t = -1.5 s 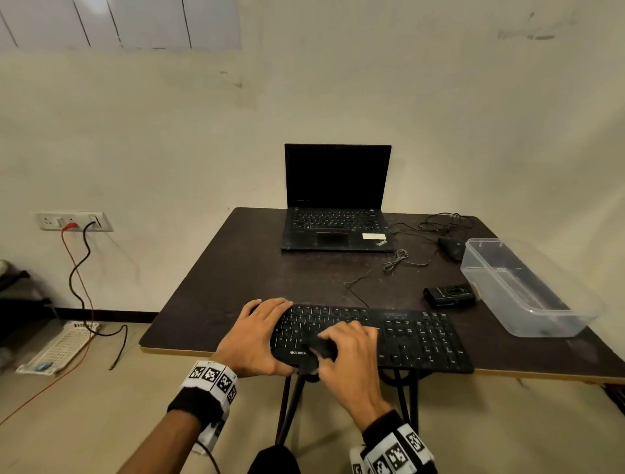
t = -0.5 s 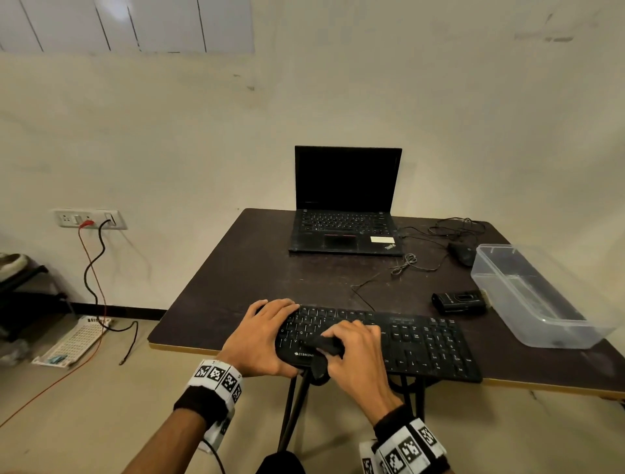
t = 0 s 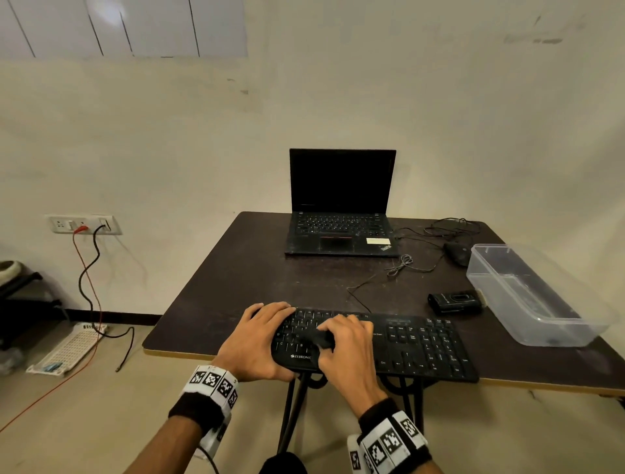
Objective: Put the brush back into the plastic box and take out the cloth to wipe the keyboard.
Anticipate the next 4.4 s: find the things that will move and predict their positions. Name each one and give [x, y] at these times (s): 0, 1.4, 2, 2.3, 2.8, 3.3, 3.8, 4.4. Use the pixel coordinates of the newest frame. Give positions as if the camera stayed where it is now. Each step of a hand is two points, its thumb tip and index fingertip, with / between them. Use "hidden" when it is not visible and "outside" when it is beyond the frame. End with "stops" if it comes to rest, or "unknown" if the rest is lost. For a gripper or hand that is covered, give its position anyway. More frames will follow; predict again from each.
black cleaning cloth: [318, 338] [314, 332] [302, 324] [294, 314] [327, 316] [339, 334] [336, 353] [317, 360]
right hand: [320, 348]/[314, 339] [316, 333]/[312, 325] [309, 328]/[304, 322] [306, 323]/[297, 317] [335, 323]/[328, 312] [337, 333]/[337, 330] [340, 364]/[331, 349] [328, 371]/[315, 356]

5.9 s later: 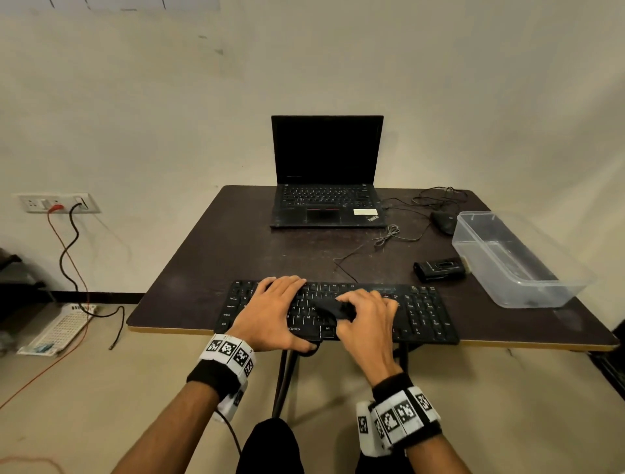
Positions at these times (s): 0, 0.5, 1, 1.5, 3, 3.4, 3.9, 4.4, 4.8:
black cleaning cloth: [334, 310] [337, 302] [317, 295] [333, 289] [357, 321] [358, 325] [362, 308] [346, 299] [344, 290]
left hand: [315, 345]/[304, 279] [315, 344]/[305, 278] [315, 345]/[306, 280] [314, 344]/[305, 278] [316, 346]/[307, 275] [339, 343]/[324, 275] stops
right hand: [343, 322]/[333, 306] [344, 308]/[336, 296] [330, 303]/[319, 291] [342, 296]/[334, 281] [363, 338]/[354, 318] [366, 339]/[357, 320] [368, 321]/[359, 304] [355, 309]/[345, 292] [353, 300]/[344, 284]

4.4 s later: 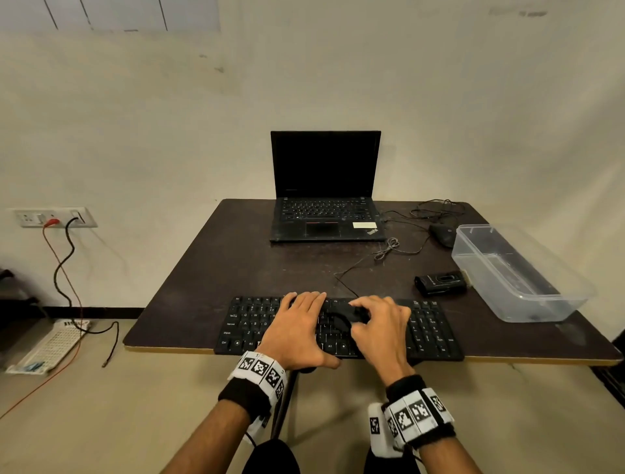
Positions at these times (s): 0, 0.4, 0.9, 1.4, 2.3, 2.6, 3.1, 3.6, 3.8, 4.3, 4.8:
black keyboard: [338, 327] [338, 327] [338, 327] [338, 327] [337, 327] [337, 326] [336, 327] [335, 327] [334, 327] [328, 326] [325, 328]
black cleaning cloth: [348, 315] [345, 306] [329, 307] [348, 297] [355, 317] [354, 333] [362, 343] [377, 346] [362, 349] [380, 338] [384, 342]
left hand: [341, 359]/[324, 292] [341, 360]/[324, 293] [340, 360]/[327, 301] [341, 360]/[325, 295] [341, 361]/[328, 292] [342, 362]/[328, 294] [342, 361]/[328, 292] [344, 361]/[330, 291] [364, 363]/[348, 295] [354, 361]/[341, 295] [350, 360]/[337, 294]
right hand: [357, 325]/[346, 307] [355, 316]/[345, 300] [342, 319]/[329, 304] [356, 307]/[347, 292] [366, 331]/[353, 312] [365, 347]/[352, 331] [372, 360]/[359, 340] [371, 351]/[371, 342] [361, 357]/[360, 344] [386, 353]/[381, 338] [390, 355]/[384, 338]

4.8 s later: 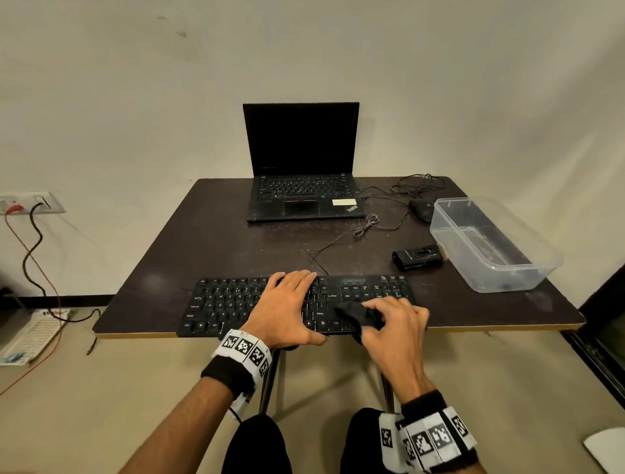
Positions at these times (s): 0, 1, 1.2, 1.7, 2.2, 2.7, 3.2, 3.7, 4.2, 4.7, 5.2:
black cleaning cloth: [359, 317] [364, 289] [352, 297] [363, 279] [367, 276] [328, 278] [362, 285] [361, 305] [361, 334] [391, 319] [408, 316]
right hand: [366, 329]/[360, 313] [368, 304]/[361, 284] [364, 311]/[352, 291] [368, 288]/[360, 276] [372, 283]/[366, 274] [331, 281]/[325, 272] [366, 293]/[360, 283] [367, 319]/[360, 305] [369, 349]/[358, 331] [397, 338]/[391, 319] [403, 325]/[406, 317]

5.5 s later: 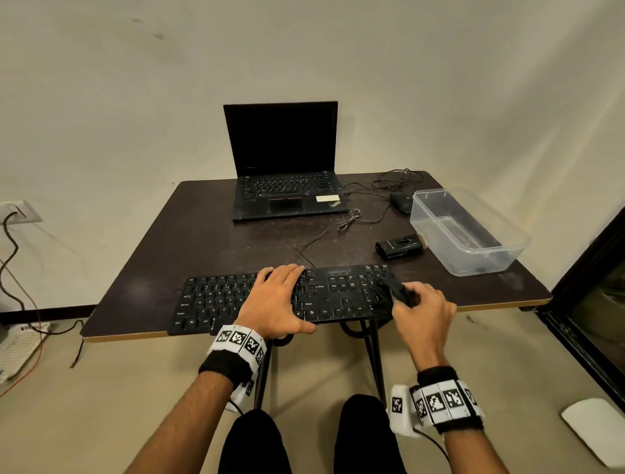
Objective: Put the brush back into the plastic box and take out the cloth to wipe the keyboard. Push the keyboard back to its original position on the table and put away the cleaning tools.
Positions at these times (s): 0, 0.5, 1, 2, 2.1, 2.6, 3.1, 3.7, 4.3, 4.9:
black cleaning cloth: [396, 291] [395, 288] [372, 260] [380, 270] [355, 271] [391, 302] [343, 322] [386, 304] [207, 325] [426, 264]
left hand: [316, 325]/[302, 266] [317, 326]/[302, 265] [317, 326]/[304, 264] [317, 326]/[305, 263] [316, 325]/[304, 263] [318, 325]/[303, 263] [317, 324]/[304, 263] [283, 333]/[256, 275] [215, 335]/[193, 289] [234, 335]/[191, 281]
right hand: [394, 299]/[396, 293] [391, 293]/[393, 293] [375, 266]/[372, 260] [379, 279]/[374, 268] [357, 282]/[348, 270] [398, 318]/[390, 300] [354, 343]/[341, 317] [381, 319]/[381, 297] [220, 331]/[201, 311] [424, 276]/[443, 256]

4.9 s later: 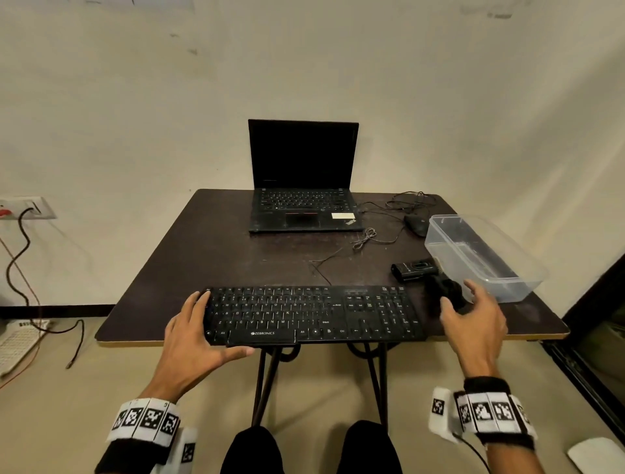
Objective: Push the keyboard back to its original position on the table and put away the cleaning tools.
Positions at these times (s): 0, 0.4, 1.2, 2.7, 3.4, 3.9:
black keyboard: [311, 315] [301, 306] [298, 262] [314, 245] stops
black cleaning cloth: [444, 290] [444, 290] [444, 290] [437, 303] [454, 306] [519, 250]
black cleaning brush: [415, 270] [415, 270] [415, 270] [415, 270] [433, 276] [462, 236]
left hand: [252, 350]/[209, 291] [245, 349]/[211, 283] [242, 291]/[220, 244] [424, 279]/[430, 249] [431, 283]/[444, 262] [483, 231]/[469, 214]
right hand: [442, 302]/[462, 283] [385, 302]/[401, 287] [351, 263]/[372, 248] [437, 311]/[426, 295] [444, 310]/[434, 297] [520, 257]/[510, 253]

